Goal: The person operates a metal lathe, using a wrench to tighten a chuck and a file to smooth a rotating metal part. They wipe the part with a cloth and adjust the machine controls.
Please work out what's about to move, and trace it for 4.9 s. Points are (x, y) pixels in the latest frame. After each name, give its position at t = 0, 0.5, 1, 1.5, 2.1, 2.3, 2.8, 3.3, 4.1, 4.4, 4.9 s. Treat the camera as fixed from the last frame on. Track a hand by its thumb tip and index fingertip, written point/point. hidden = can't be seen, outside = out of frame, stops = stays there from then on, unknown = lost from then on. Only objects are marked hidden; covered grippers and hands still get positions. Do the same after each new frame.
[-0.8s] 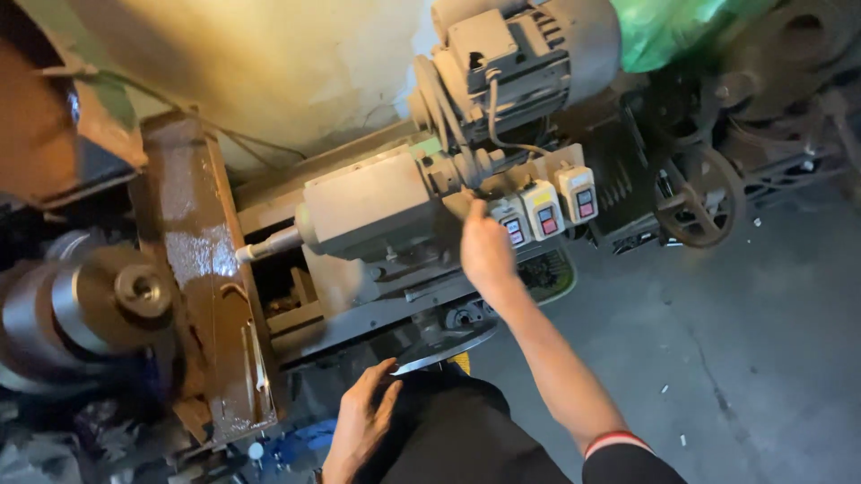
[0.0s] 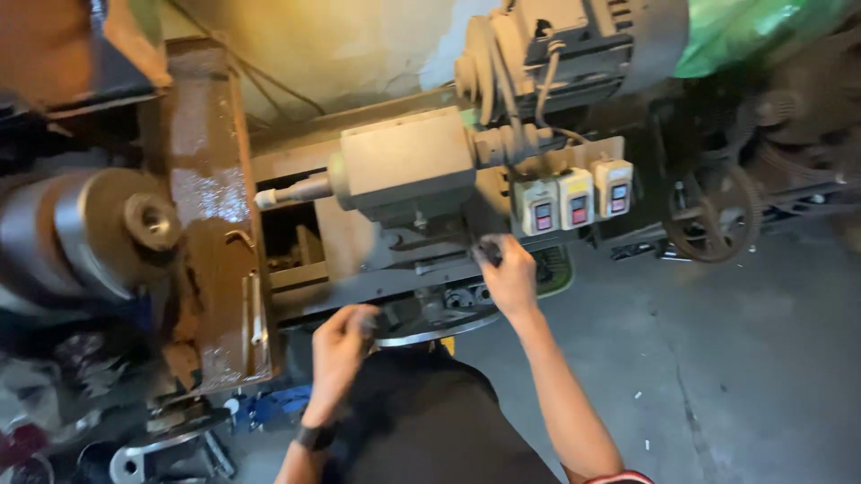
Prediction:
flat dark abrasive strip (file): (366, 323) (310, 333) (349, 324) (364, 319) (298, 300) (287, 297) (250, 281) (258, 285) (265, 254) (244, 238) (206, 224)
thin straight metal rod: (245, 323) (245, 323) (245, 323) (245, 323) (245, 323) (239, 296) (230, 300) (232, 298) (234, 306) stops
left hand: (365, 312)/(377, 314) (328, 317)/(345, 320) (343, 304)/(350, 304) (294, 316)/(299, 299) (244, 350)/(246, 345) (245, 325)/(232, 326) (229, 327)/(232, 330) (230, 328)/(229, 332) outside outside outside
right hand: (475, 256)/(481, 244) (477, 219)/(486, 201) (331, 336)/(345, 318) (346, 295)/(344, 298) (295, 305)/(297, 299) (278, 299)/(282, 291) (251, 287)/(251, 279) (269, 308)/(269, 294) (247, 239)/(240, 240) (225, 222)/(217, 222) (196, 232)/(180, 214)

